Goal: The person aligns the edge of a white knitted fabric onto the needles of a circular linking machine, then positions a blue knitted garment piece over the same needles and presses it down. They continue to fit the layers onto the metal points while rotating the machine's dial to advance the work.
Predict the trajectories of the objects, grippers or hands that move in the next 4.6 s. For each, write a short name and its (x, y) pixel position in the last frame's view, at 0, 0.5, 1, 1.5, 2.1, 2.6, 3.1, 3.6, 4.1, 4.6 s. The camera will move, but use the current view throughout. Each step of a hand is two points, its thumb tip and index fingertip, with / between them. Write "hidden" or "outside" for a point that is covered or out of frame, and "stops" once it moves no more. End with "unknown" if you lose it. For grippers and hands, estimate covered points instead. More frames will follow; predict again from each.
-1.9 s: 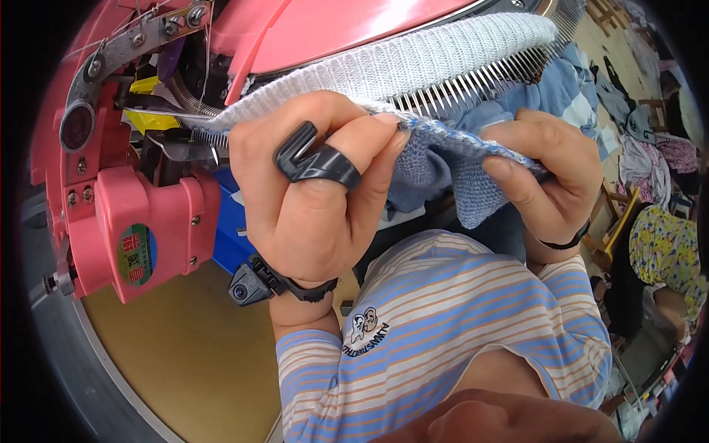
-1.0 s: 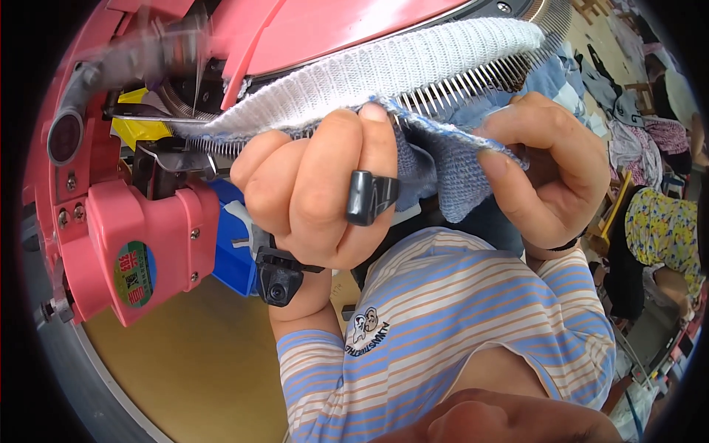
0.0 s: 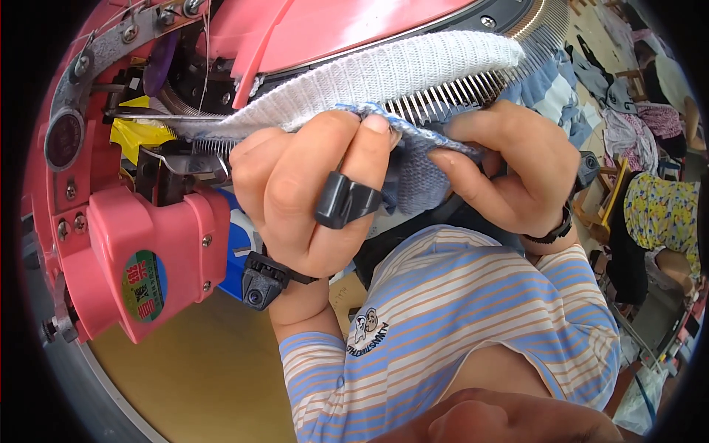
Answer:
white ribbed knit band with brown edge: (371, 75) (371, 75) (371, 75) (371, 75) (371, 75) (371, 75) (371, 75) (371, 75) (330, 82) (296, 106)
blue knitted garment piece: (419, 168) (398, 165) (402, 176) (403, 181) (424, 177) (434, 175) (430, 173) (393, 172) (376, 160) (326, 163)
circular needle dial of linking machine: (456, 95) (456, 95) (456, 95) (456, 95) (456, 95) (456, 95) (456, 95) (456, 95) (443, 98) (428, 96)
left hand: (373, 139)/(381, 124) (321, 137)/(303, 124) (340, 133)/(326, 108) (335, 138)/(318, 133) (342, 126)/(361, 125) (371, 118)/(392, 118) (375, 117)/(391, 114) (344, 123)/(364, 118) (343, 123)/(331, 108) (208, 149)/(190, 143)
right hand: (447, 151)/(460, 132) (428, 163)/(426, 133) (420, 178)/(413, 146) (430, 183)/(423, 163) (437, 166)/(433, 144) (454, 161)/(461, 134) (453, 147)/(470, 109) (399, 146)/(406, 117) (450, 107)/(454, 87) (373, 143)/(354, 112)

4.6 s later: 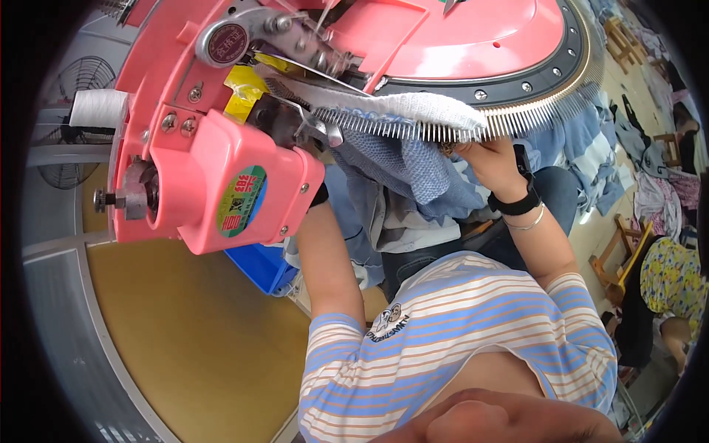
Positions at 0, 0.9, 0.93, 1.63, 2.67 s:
white ribbed knit band with brown edge: (388, 105) (419, 89) (424, 88) (527, 148) (496, 121)
blue knitted garment piece: (393, 164) (393, 164) (393, 163) (487, 192) (487, 192)
circular needle dial of linking machine: (493, 122) (514, 114) (517, 114) (533, 101) (533, 101)
left hand: (292, 122)/(277, 112) (364, 184)/(350, 167) (364, 190)/(352, 173) (503, 109)/(506, 87) (485, 83)/(468, 68)
right hand: (450, 145)/(441, 118) (466, 155)/(449, 141) (473, 151)/(457, 138) (567, 169)/(559, 147) (473, 146)/(504, 126)

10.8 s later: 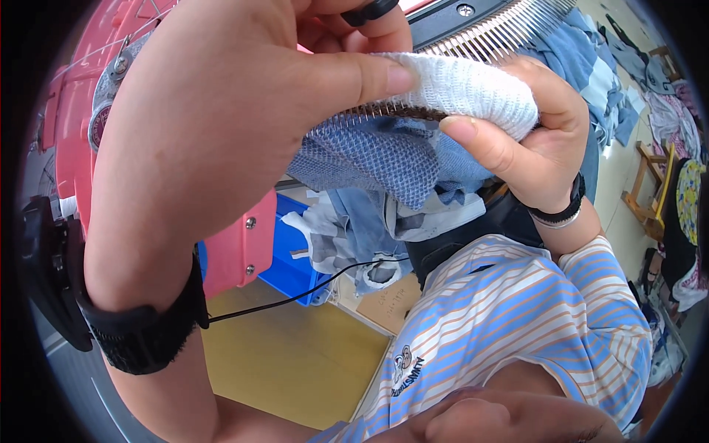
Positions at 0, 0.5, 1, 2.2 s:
white ribbed knit band with brown edge: (460, 86) (464, 64) (461, 74) (476, 70)
right hand: (451, 142)/(463, 98) (525, 84)/(536, 66) (448, 130)/(445, 84) (500, 118)/(521, 81)

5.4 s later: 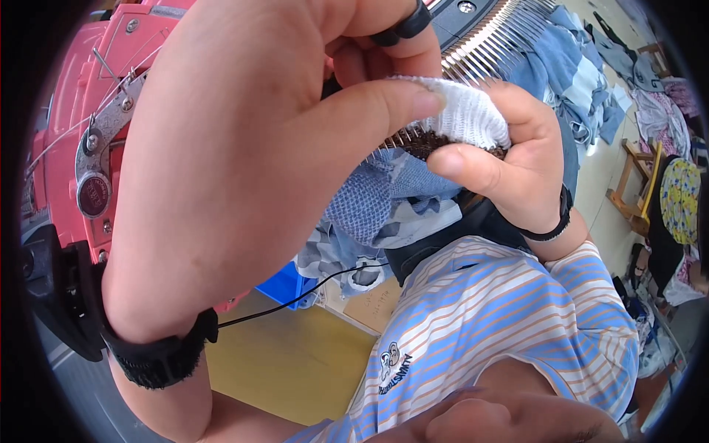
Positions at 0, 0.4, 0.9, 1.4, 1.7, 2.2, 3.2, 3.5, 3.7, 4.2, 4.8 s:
white ribbed knit band with brown edge: (456, 109) (465, 113) (470, 109) (469, 89) (471, 96) (483, 98) (464, 77) (473, 79) (473, 79) (490, 81) (497, 100)
right hand: (435, 182)/(434, 113) (446, 174)/(458, 128) (452, 164)/(471, 130) (497, 129)/(513, 92) (459, 153)/(464, 108) (471, 153)/(489, 110) (503, 111)/(515, 80) (528, 109)/(526, 94) (506, 108)/(497, 72) (496, 135)/(488, 81) (487, 160)/(506, 118)

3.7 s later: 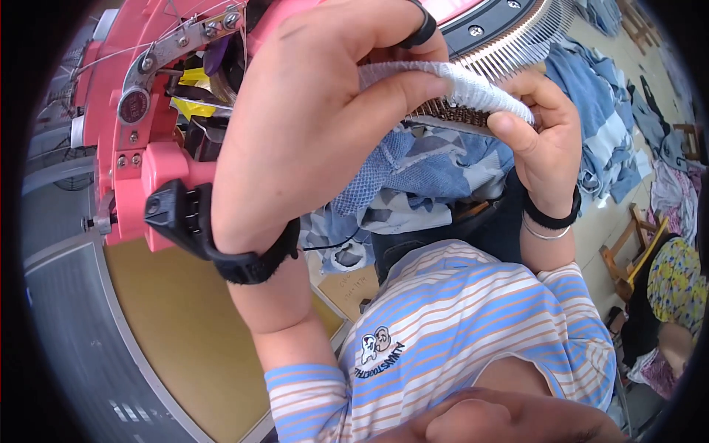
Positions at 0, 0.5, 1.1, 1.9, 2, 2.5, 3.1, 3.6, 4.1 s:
white ribbed knit band with brown edge: (460, 89) (473, 93) (473, 108) (462, 71) (485, 70) (495, 78) (499, 84) (483, 67) (480, 63)
left hand: (454, 69)/(435, 53) (454, 81)/(448, 68) (438, 97)/(433, 82) (458, 63)/(447, 45) (479, 80)/(469, 60) (494, 78)/(482, 63) (482, 77)/(476, 62) (471, 46)/(461, 36) (479, 42)/(465, 37)
right hand: (490, 120)/(491, 89) (473, 139)/(478, 94) (460, 157)/(484, 126) (515, 100)/(514, 80) (514, 112)/(520, 74) (485, 132)/(467, 96) (493, 132)/(511, 98) (491, 109)/(484, 94) (489, 102)/(486, 83)

